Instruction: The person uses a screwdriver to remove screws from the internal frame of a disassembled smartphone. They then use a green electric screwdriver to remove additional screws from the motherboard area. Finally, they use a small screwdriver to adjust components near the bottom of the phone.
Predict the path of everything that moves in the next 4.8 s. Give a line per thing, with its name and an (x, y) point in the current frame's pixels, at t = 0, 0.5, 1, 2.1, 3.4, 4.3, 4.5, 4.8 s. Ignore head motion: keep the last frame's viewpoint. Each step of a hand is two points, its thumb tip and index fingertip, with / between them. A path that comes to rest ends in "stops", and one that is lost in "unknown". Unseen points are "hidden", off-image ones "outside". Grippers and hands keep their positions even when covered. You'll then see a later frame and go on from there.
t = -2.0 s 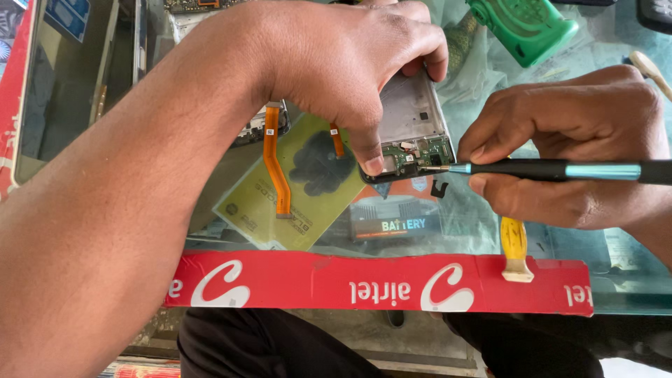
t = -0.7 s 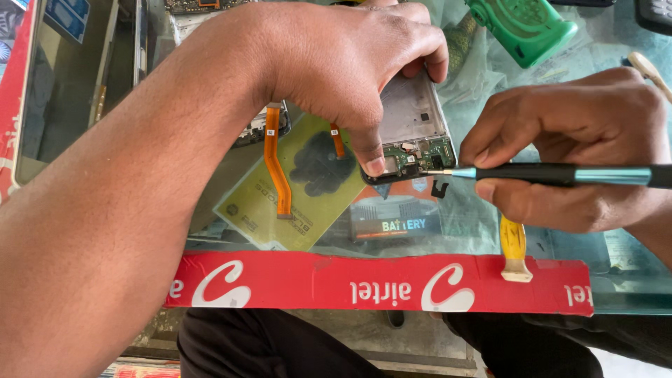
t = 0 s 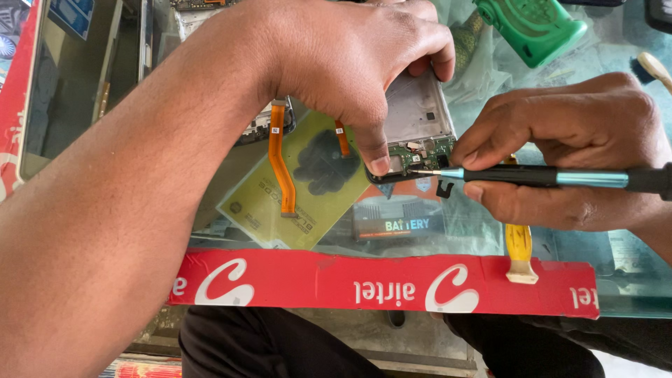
black and blue precision screwdriver: (548, 176) (555, 175) (548, 175) (559, 171) (559, 171) (559, 171) (552, 168) (565, 167)
right hand: (478, 191)/(487, 171) (478, 184)/(484, 165) (476, 187)/(485, 168) (478, 184)/(488, 167) (486, 187)/(493, 171) (485, 189)/(493, 174) (475, 184)/(485, 170) (491, 186)/(498, 173)

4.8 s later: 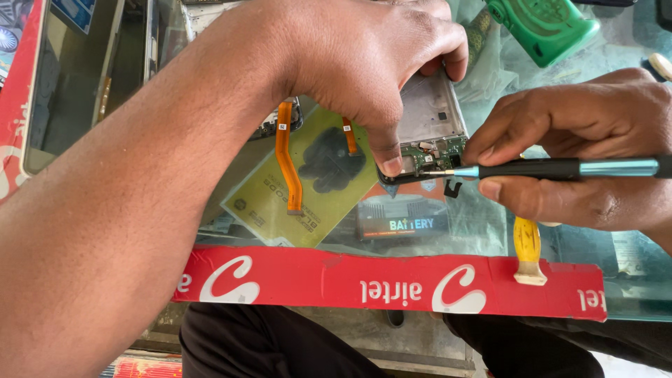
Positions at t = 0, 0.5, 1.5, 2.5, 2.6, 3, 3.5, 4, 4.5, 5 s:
right hand: (494, 186)/(501, 173) (488, 189)/(497, 174) (490, 187)/(497, 169) (482, 187)/(499, 166) (483, 184)/(497, 166) (484, 184)/(499, 170) (489, 188)/(501, 172) (485, 166)/(492, 149) (493, 185)/(505, 172) (493, 188)/(503, 174)

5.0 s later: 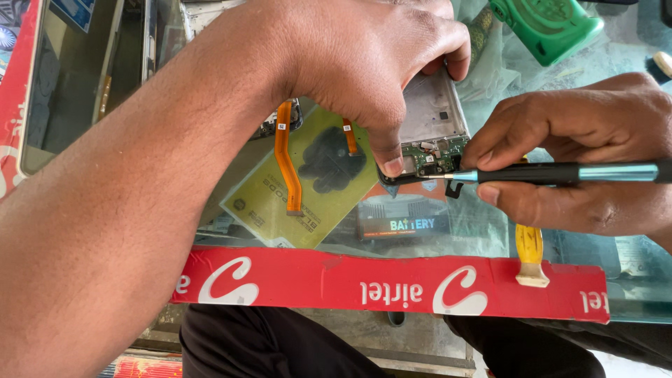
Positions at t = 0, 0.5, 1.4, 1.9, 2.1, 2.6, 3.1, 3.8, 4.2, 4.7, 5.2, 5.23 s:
right hand: (492, 188)/(502, 175) (490, 186)/(506, 173) (488, 171)/(481, 142) (485, 185)/(500, 167) (489, 186)/(503, 169) (488, 187)/(498, 174) (490, 184)/(497, 170) (496, 184)/(507, 175) (494, 194)/(505, 183) (484, 194)/(490, 180) (499, 197)/(506, 183) (499, 195)/(506, 181)

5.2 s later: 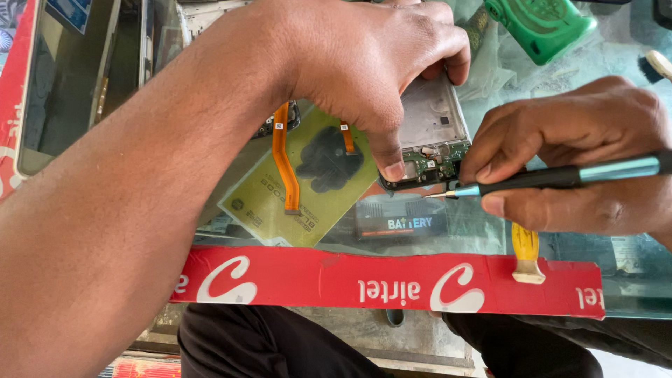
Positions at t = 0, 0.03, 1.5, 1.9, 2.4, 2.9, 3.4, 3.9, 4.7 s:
black and blue precision screwdriver: (570, 176) (571, 177) (578, 168) (573, 167) (584, 163) (577, 168) (575, 168) (573, 167) (576, 163)
right hand: (499, 197)/(506, 183) (499, 195)/(506, 180) (491, 189)/(502, 174) (487, 187)/(497, 173) (501, 182)/(511, 165) (495, 188)/(507, 175) (493, 189)/(504, 174) (504, 191)/(510, 175) (497, 180)/(510, 166)

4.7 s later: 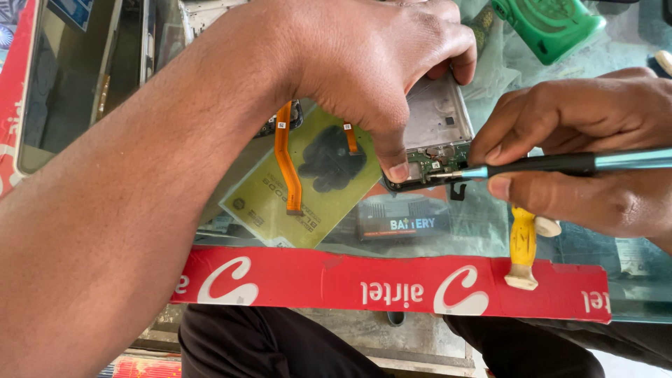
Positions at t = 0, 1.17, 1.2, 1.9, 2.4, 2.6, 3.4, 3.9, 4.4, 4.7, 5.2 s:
black and blue precision screwdriver: (585, 164) (591, 155) (589, 158) (579, 173) (575, 173) (577, 170) (576, 174) (579, 177) (580, 178) (574, 179) (575, 181)
right hand: (503, 180)/(516, 166) (499, 176)/(512, 159) (499, 175)/(513, 157) (499, 191)/(508, 177) (499, 191)/(511, 177) (506, 190)/(513, 176) (504, 192)/(512, 178) (500, 191)/(504, 177) (506, 201)/(506, 181) (504, 196)/(509, 179) (507, 199)/(511, 185)

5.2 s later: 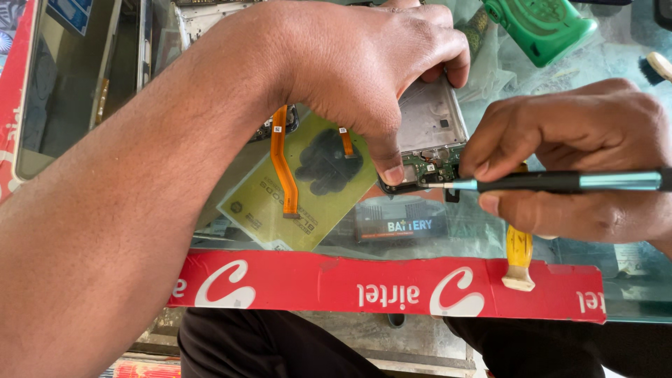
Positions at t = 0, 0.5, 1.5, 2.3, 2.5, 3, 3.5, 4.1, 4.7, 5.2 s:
black and blue precision screwdriver: (570, 182) (570, 181) (577, 177) (580, 174) (573, 176) (577, 176) (613, 157) (636, 144) (614, 146) (624, 144)
left hand: (381, 179)/(448, 75) (381, 180)/(448, 76) (381, 180)/(448, 78) (380, 180)/(447, 76) (379, 180)/(449, 73) (382, 181)/(448, 74) (385, 181)/(454, 74) (380, 175)/(455, 71) (445, 152)/(455, 132) (436, 124)/(445, 117)
right hand: (503, 200)/(507, 186) (498, 199)/(502, 186) (495, 195)/(501, 179) (504, 194)/(506, 178) (501, 198)/(508, 184) (503, 198)/(505, 180) (519, 179)/(526, 155) (535, 153)/(544, 118) (520, 146)/(541, 111) (526, 143)/(551, 108)

